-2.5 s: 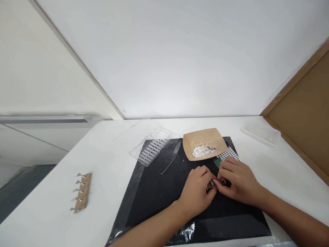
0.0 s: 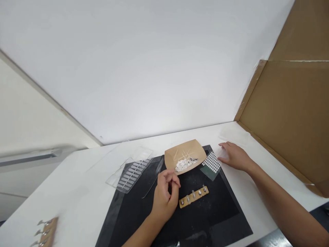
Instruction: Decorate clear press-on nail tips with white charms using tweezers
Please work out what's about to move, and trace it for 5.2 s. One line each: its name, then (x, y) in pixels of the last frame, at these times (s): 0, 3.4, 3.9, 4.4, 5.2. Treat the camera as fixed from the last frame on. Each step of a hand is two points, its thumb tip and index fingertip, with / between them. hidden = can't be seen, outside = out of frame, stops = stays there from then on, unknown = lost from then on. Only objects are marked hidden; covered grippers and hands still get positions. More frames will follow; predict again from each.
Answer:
right hand: (219, 157)/(219, 146) (216, 150)/(217, 142) (216, 150)/(216, 141) stops

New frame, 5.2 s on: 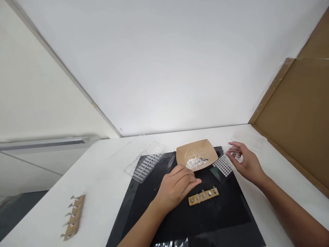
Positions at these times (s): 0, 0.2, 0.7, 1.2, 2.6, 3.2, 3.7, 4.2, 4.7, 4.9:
strip of clear nail tips: (232, 154) (232, 154) (228, 168) (217, 198) (221, 199) (220, 198) (219, 200) (218, 196) (218, 193) (221, 188)
left hand: (198, 180)/(196, 181) (197, 177)/(197, 177) (195, 175)/(203, 168) (208, 186)/(208, 183) (209, 188)/(209, 188) (207, 185)/(209, 180) (208, 187)/(213, 181) (209, 188)/(214, 184) (202, 182)/(207, 178) (198, 178)/(203, 175)
right hand: (227, 153)/(230, 144) (227, 154)/(230, 145) (229, 156)/(225, 153) (214, 179)/(212, 180) (212, 183)/(212, 177) (211, 182)/(210, 176) (209, 191)/(208, 182) (211, 188)/(214, 188) (212, 181)/(210, 181) (215, 175)/(214, 175)

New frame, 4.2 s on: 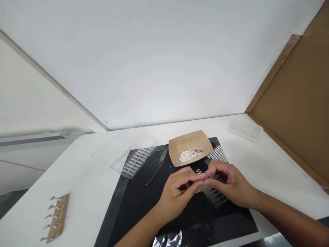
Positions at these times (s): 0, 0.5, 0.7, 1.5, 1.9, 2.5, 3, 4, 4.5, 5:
strip of clear nail tips: (212, 191) (212, 187) (215, 182) (218, 154) hidden hidden hidden hidden hidden hidden
single clear nail tip: hidden hidden (195, 169) (204, 176) (204, 178) (202, 179) (206, 187) (206, 183) (207, 179) (208, 162)
dark curved nail file: (157, 167) (157, 167) (157, 167) (157, 167) (157, 167) (157, 167) (157, 167) (157, 167) (157, 167) (159, 158)
left hand: (202, 182)/(207, 178) (195, 177)/(200, 173) (191, 172)/(195, 169) (200, 180)/(204, 179) (199, 182)/(205, 179) (202, 178)/(201, 180) (209, 188)/(203, 187) (204, 193)/(210, 191) (183, 169)/(181, 165) (159, 164)/(155, 169)
right hand: (204, 182)/(207, 182) (205, 175)/(204, 175) (209, 169)/(207, 168) (218, 161)/(216, 155) (206, 181)/(202, 178) (202, 186)/(200, 176) (205, 200)/(205, 189) (206, 196)/(211, 190) (210, 180)/(209, 183) (212, 163)/(211, 164)

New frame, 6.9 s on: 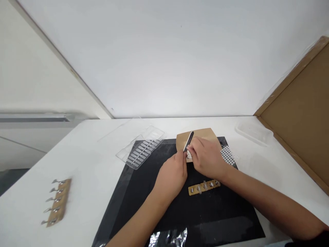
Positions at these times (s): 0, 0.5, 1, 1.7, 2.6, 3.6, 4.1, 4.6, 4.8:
single clear nail tip: (188, 147) (187, 145) (185, 143) (185, 146) (186, 140) (196, 157) (205, 178) (206, 182) (205, 182)
dark curved nail file: (186, 147) (185, 146) (182, 146) (184, 146) (182, 147) (165, 142) (169, 149) stops
left hand: (184, 155)/(185, 162) (182, 155)/(183, 162) (181, 155)/(182, 162) (180, 155)/(182, 163) (179, 157)/(179, 164) (165, 149)/(163, 156) (169, 155)/(162, 160) (206, 183)/(205, 181) (204, 182)/(202, 166)
right hand: (190, 144)/(193, 151) (191, 143)/(192, 150) (190, 142)/(192, 150) (188, 142)/(191, 150) (189, 141)/(191, 148) (199, 155)/(204, 162) (210, 179)/(213, 190) (208, 185)/(214, 198) (207, 188)/(211, 196)

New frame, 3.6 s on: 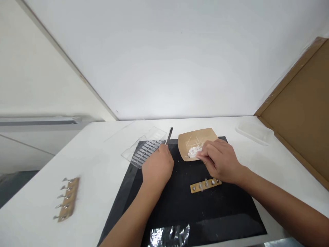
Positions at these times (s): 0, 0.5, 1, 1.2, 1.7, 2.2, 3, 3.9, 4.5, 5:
single clear nail tip: (197, 155) (205, 175) (206, 178) (205, 178) (206, 180) (205, 179) (192, 187) (190, 189) (189, 191) (189, 192)
dark curved nail file: (167, 141) (171, 149) stops
left hand: (167, 149)/(165, 155) (171, 154)/(164, 159) (206, 179)/(206, 177) (204, 178)/(203, 164) (205, 183)/(201, 162) (207, 184)/(196, 163) (193, 159)/(187, 164) (194, 168)/(191, 167) (193, 165)/(189, 166) (194, 164)/(190, 165)
right hand: (199, 153)/(204, 160) (210, 176)/(213, 186) (208, 181)/(214, 194) (207, 184)/(212, 192) (203, 184)/(210, 187) (199, 187)/(206, 177) (189, 196)/(195, 183) (190, 196)/(195, 185) (189, 201)/(191, 187) (188, 201)/(190, 188)

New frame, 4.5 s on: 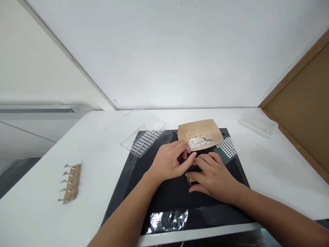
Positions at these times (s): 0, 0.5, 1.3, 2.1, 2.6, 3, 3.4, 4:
wooden nail stand with five metal pegs: (198, 178) (200, 177) (203, 175) (207, 174) (207, 174) (207, 175) (209, 175) (211, 175)
left hand: (192, 155)/(189, 156) (193, 155)/(190, 155) (197, 162)/(193, 163) (208, 180)/(208, 173) (208, 177)/(208, 178) (210, 179)/(211, 172) (216, 181)/(219, 172) (209, 167)/(214, 162)
right hand: (188, 189)/(190, 177) (187, 189)/(189, 177) (201, 184)/(203, 173) (210, 175)/(212, 171) (210, 174)/(216, 169) (210, 174)/(216, 166) (215, 184)/(220, 166) (210, 168)/(211, 165)

